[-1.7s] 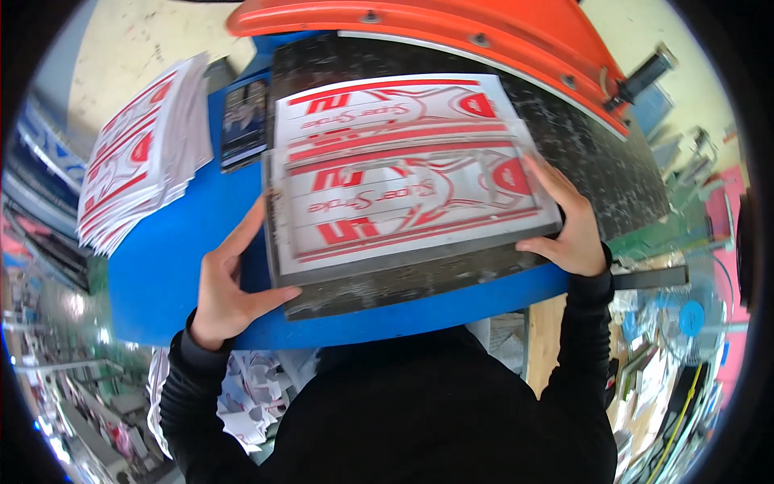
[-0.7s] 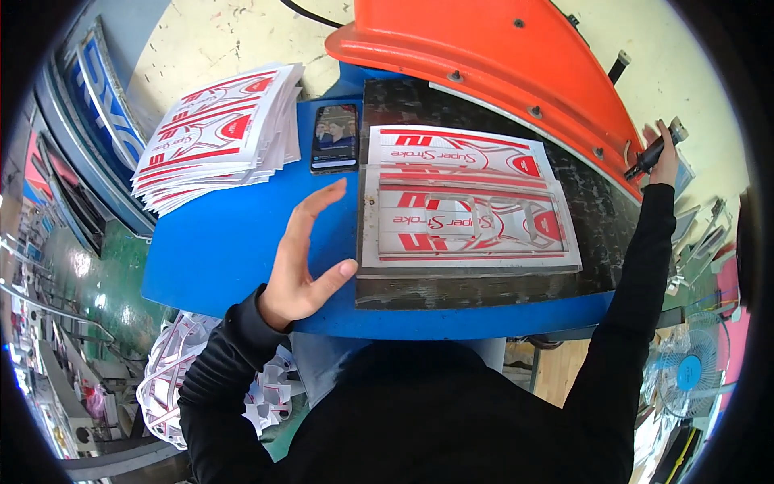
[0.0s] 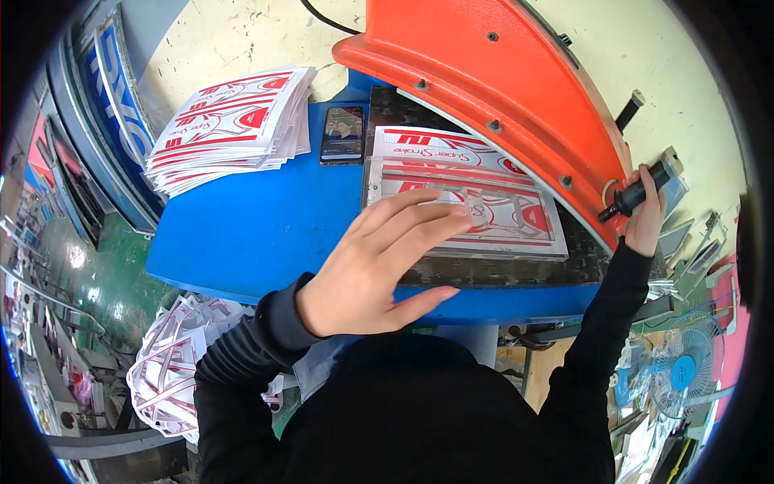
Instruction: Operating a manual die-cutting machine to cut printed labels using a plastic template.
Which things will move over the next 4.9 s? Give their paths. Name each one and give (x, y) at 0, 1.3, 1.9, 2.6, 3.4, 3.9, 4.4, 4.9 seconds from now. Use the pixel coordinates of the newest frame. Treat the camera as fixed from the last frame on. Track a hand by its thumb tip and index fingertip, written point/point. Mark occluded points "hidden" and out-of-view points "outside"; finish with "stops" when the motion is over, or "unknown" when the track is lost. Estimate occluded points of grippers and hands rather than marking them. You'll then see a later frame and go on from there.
clear plastic die template: (474, 208) (474, 208) (474, 208) (474, 208) (474, 208) (459, 206) (462, 196) (458, 192)
orange press swing arm: (502, 79) (496, 179) (474, 159) (496, 131) (498, 63) (500, 67) (489, 65) (489, 65)
left hand: (440, 288)/(465, 223) (310, 196)/(234, 127) (370, 245)/(299, 154) (373, 258)/(322, 170) (378, 262)/(353, 196) (376, 261)/(360, 202) (382, 254)/(359, 184) (390, 254)/(359, 187)
right hand: (644, 169)/(639, 168) (640, 167)/(668, 154) (636, 172)/(663, 166) (660, 145)/(686, 142) (654, 143)/(651, 148) (647, 144)/(649, 144) (492, 267)/(505, 223) (490, 264)/(509, 222)

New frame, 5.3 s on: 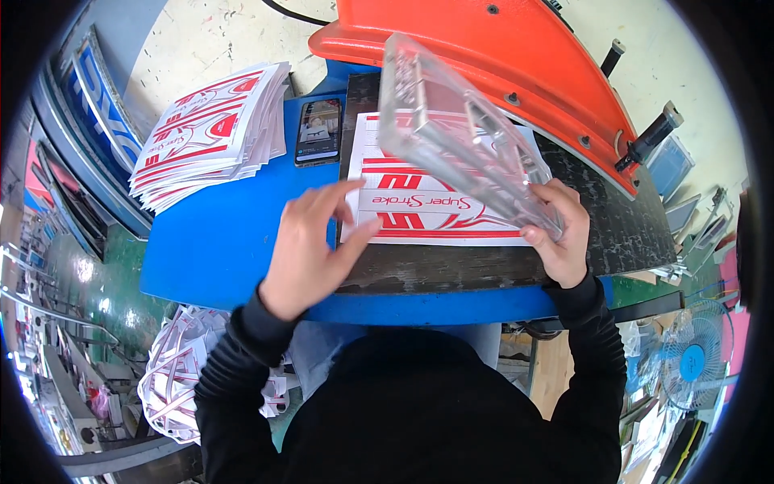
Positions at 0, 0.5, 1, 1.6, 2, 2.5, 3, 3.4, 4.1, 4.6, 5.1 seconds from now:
clear plastic die template: (466, 139) (597, 126) (606, 126) (594, 115) (597, 115) (560, 116) (464, 180) (444, 192) (444, 193) (447, 198) (450, 196)
red and white printed sheet: (435, 181) (455, 178) (445, 176) (445, 176) (446, 177) (450, 202) (454, 232) (451, 238) stops
red and white cut label: (441, 206) (456, 207) (437, 177) (179, 265) (183, 258) stops
left hand: (375, 229)/(361, 182) (399, 193)/(393, 166) (346, 186)/(338, 185) (141, 278)/(139, 272) (373, 203)/(370, 134) unknown
right hand: (518, 234)/(534, 192) (596, 219)/(568, 186) (603, 222)/(576, 188) (614, 221)/(589, 184) (607, 220)/(585, 185) (592, 243)/(607, 196) (508, 247)/(527, 201) (480, 252)/(499, 208) (537, 253)/(548, 180) (536, 254)/(546, 182) (530, 252)/(541, 182)

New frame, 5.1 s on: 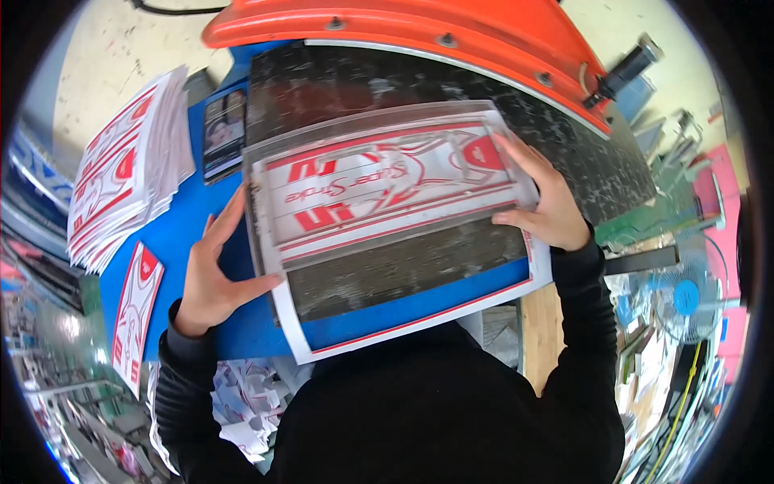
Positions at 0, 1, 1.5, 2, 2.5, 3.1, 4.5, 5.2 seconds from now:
orange press swing arm: (429, 24) (429, 24) (429, 24) (429, 24) (429, 24) outside (375, 65) (341, 140)
left hand: (276, 283)/(246, 189) (274, 283)/(243, 189) (274, 284)/(243, 190) (275, 285)/(244, 191) (280, 282)/(251, 191) (246, 252)/(230, 191) (473, 357)/(647, 427) (203, 388)/(96, 422)

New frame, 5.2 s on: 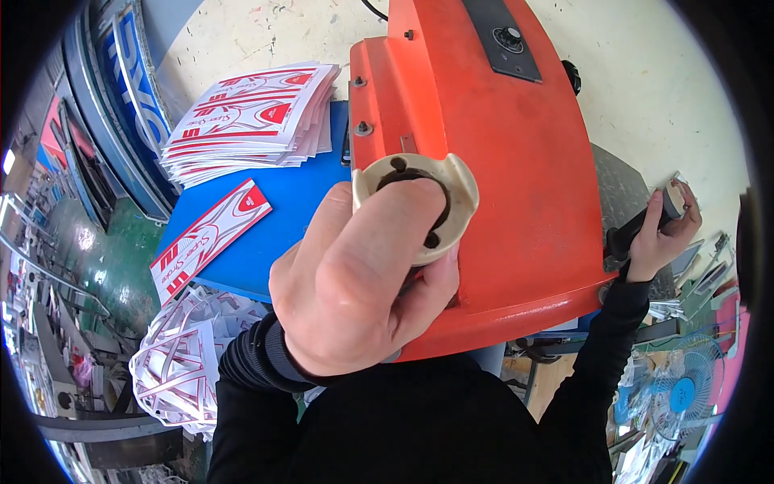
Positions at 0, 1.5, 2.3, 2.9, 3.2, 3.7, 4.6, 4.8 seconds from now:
clear plastic die template: hidden (483, 210) (481, 209) (476, 204) (474, 200) (570, 134) (633, 162) (632, 175)
orange press swing arm: (484, 169) (515, 86) (525, 74) stops
left hand: (429, 229)/(406, 174) (406, 257)/(386, 170) (400, 259)/(388, 172) (402, 261)/(385, 168) (401, 262)/(382, 165) (401, 254)/(390, 168) (454, 205)/(440, 180) (465, 205)/(459, 187)
right hand: (660, 191)/(682, 191) (676, 187)/(667, 194) (653, 165)/(666, 169) (507, 260)/(521, 222) (518, 241)/(527, 209) (590, 222)/(576, 201) (634, 244)/(602, 211) (634, 246)/(601, 210)

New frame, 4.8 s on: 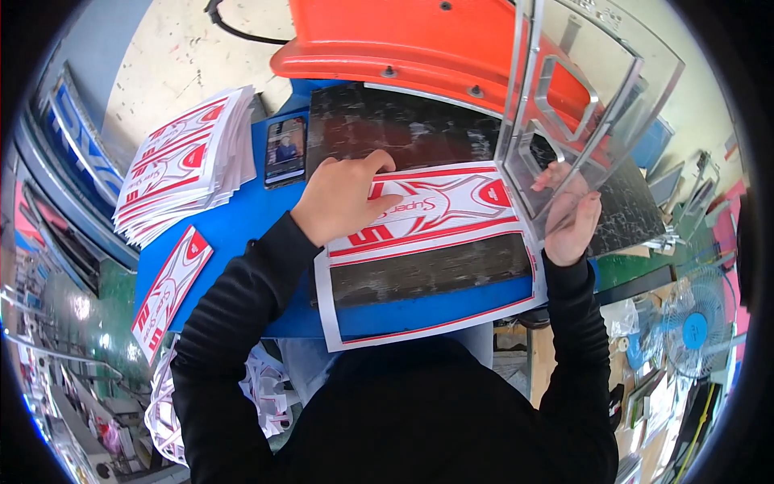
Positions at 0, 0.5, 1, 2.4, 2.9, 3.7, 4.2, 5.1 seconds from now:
clear plastic die template: (580, 115) (587, 105) (563, 110) (623, 112) (452, 199) (446, 210) stops
red and white printed sheet: (429, 240) (431, 247) (431, 247) (179, 321) hidden hidden hidden hidden
red and white cut label: (421, 211) (437, 209) (182, 233) (170, 285) stops
black cutting board: (447, 145) (447, 145) (447, 145) (447, 145) (447, 145) (447, 145) (445, 180) (460, 187)
left hand: (394, 198)/(384, 179) (372, 209)/(382, 199) (129, 253)/(134, 247) (65, 331)/(52, 313) (78, 348)/(56, 350) (328, 293)/(291, 245) (360, 314)/(315, 237) (317, 279)/(318, 236)
right hand: (599, 198)/(553, 162) (606, 198)/(559, 162) (615, 199)/(567, 160) (636, 215)/(613, 172) (495, 256)/(514, 212) (687, 323)/(692, 310) (646, 264)/(637, 258) (641, 232)/(631, 225)

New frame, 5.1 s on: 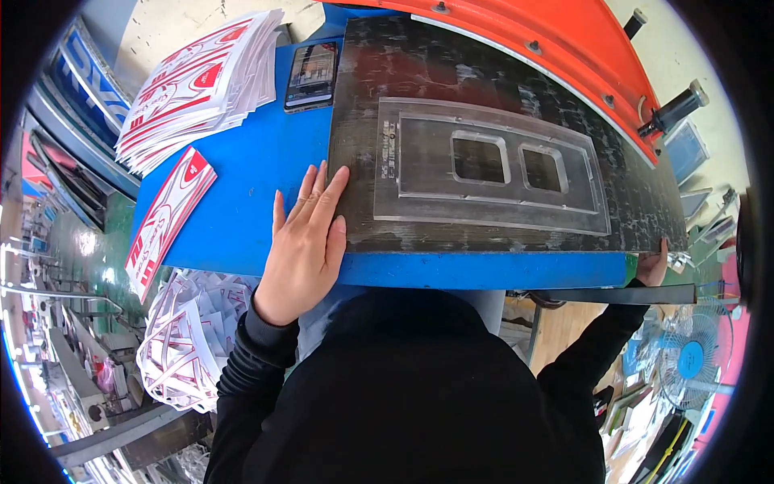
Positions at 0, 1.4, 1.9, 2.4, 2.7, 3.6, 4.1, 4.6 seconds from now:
clear plastic die template: (493, 163) (493, 163) (493, 163) (479, 191) (477, 191) (673, 144) (697, 185) (556, 124)
black cutting board: (496, 145) (486, 198) (488, 165) (481, 156) stops
red and white printed sheet: hidden hidden hidden (172, 76) (172, 76) (207, 38) (474, 138) (453, 141)
left hand: (334, 218)/(341, 170) (349, 295)/(314, 210) (340, 291)/(317, 219) (347, 290)/(327, 221) (289, 258)/(263, 185) (160, 71)/(159, 61) (426, 221)/(461, 161) (386, 173)/(410, 118)
right hand: (665, 243)/(656, 232) (658, 276)/(655, 266) (704, 351)/(713, 342) (537, 272)/(560, 224) (526, 273)/(548, 225) (644, 263)/(658, 218) (655, 293)/(664, 254) (597, 250)/(624, 203)

